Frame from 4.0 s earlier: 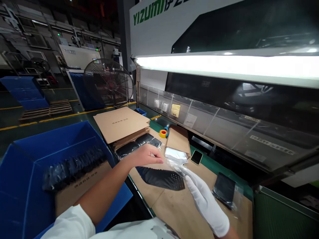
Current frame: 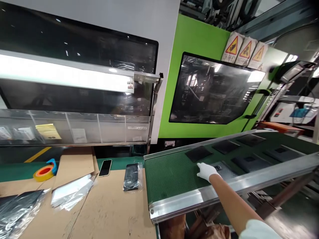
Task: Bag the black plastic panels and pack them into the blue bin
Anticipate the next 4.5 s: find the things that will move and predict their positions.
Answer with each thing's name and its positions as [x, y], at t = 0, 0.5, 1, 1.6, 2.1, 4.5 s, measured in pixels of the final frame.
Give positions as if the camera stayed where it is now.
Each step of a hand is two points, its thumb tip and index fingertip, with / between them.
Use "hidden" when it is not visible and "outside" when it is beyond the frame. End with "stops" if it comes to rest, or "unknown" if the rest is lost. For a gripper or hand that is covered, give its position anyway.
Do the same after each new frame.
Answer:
black slotted plastic panel: [220, 171] [144, 203] hidden hidden hidden [76, 195]
right hand: [199, 174]/[197, 168] [179, 172]/[174, 156] [87, 212]/[97, 198] [87, 225]/[96, 203] [77, 238]/[94, 199] [103, 199]/[104, 199]

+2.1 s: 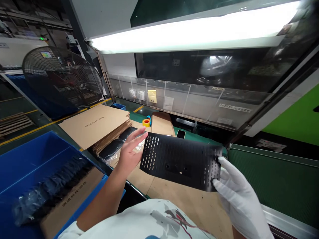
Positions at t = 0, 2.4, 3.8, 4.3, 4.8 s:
black slotted plastic panel: [180, 163] [177, 144] [172, 133] stops
right hand: [215, 179]/[218, 158] [189, 157]/[187, 157] [180, 144]/[180, 144] [181, 144]/[180, 145] [178, 145]/[178, 146]

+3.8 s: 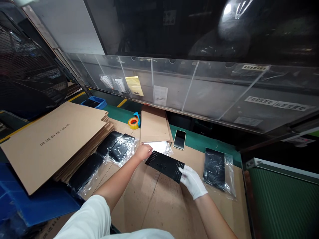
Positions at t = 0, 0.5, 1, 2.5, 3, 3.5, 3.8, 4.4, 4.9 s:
black slotted plastic panel: [165, 166] [168, 161] [168, 162] [160, 159] [189, 168] [187, 194] [191, 209] outside outside
clear plastic bag: [159, 150] [158, 151] [161, 153] [159, 160] [188, 167] [187, 192] [189, 207] outside outside
left hand: [151, 150]/[153, 151] [148, 152]/[152, 149] [150, 156]/[156, 153] [167, 190]/[174, 184] [156, 149]/[154, 143] [166, 183]/[161, 170] [183, 238]/[178, 233] outside outside
right hand: [178, 167]/[178, 164] [180, 165]/[179, 163] [176, 165]/[176, 163] [171, 165]/[169, 167] [196, 189]/[197, 181] [206, 211]/[203, 196] outside/[207, 231] outside outside

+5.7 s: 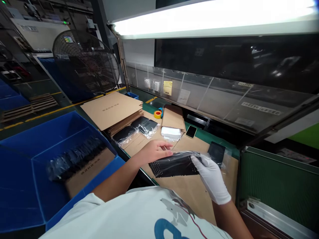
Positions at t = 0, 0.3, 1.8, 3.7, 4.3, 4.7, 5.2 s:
black slotted plastic panel: [174, 165] [171, 169] [162, 154] [133, 140] stops
black slotted plastic panel: hidden hidden hidden hidden outside outside [307, 181]
clear plastic bag: [175, 163] [173, 166] [162, 154] [133, 140] stops
left hand: [173, 153]/[173, 147] [177, 153]/[178, 154] [158, 143]/[157, 146] unknown
right hand: [191, 157]/[188, 155] [183, 159]/[180, 156] [163, 140]/[163, 132] [135, 149]/[134, 152] [271, 167]/[280, 169] unknown

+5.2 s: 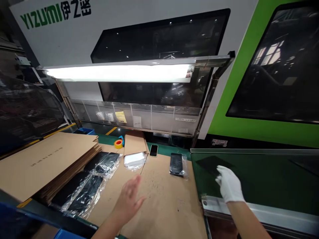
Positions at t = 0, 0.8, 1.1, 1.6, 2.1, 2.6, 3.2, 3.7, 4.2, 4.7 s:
black slotted plastic panel: [214, 166] [104, 215] [110, 222] [110, 220] [113, 218] [114, 215] [114, 219] [114, 223] [111, 224] [111, 224]
left hand: [142, 195]/[141, 177] [95, 193]/[103, 188] [98, 199]/[102, 194] [97, 203]/[100, 199] [102, 201]/[103, 198] [103, 199]/[104, 197] [103, 201]/[106, 196] [102, 204]/[106, 197] stops
right hand: [217, 168]/[218, 166] [152, 190]/[149, 175] [159, 189]/[150, 180] [161, 192]/[152, 185] [160, 193]/[151, 190] [159, 189]/[152, 185] [159, 189]/[154, 184] [155, 185]/[157, 200] [157, 182]/[156, 199] [158, 181]/[155, 197]

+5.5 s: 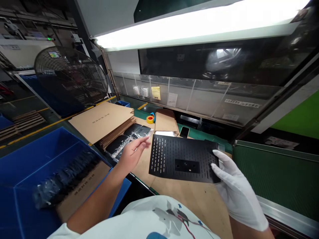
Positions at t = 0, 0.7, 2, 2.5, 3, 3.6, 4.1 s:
black slotted plastic panel: [184, 159] [182, 153] hidden hidden [182, 167] stops
left hand: [147, 144]/[150, 138] [153, 151]/[151, 147] [162, 139]/[163, 135] [162, 136]/[162, 137] [162, 134]/[161, 134] [163, 134]/[162, 134] [160, 133]/[162, 132]
right hand: [213, 164]/[214, 152] [208, 159]/[212, 146] unknown

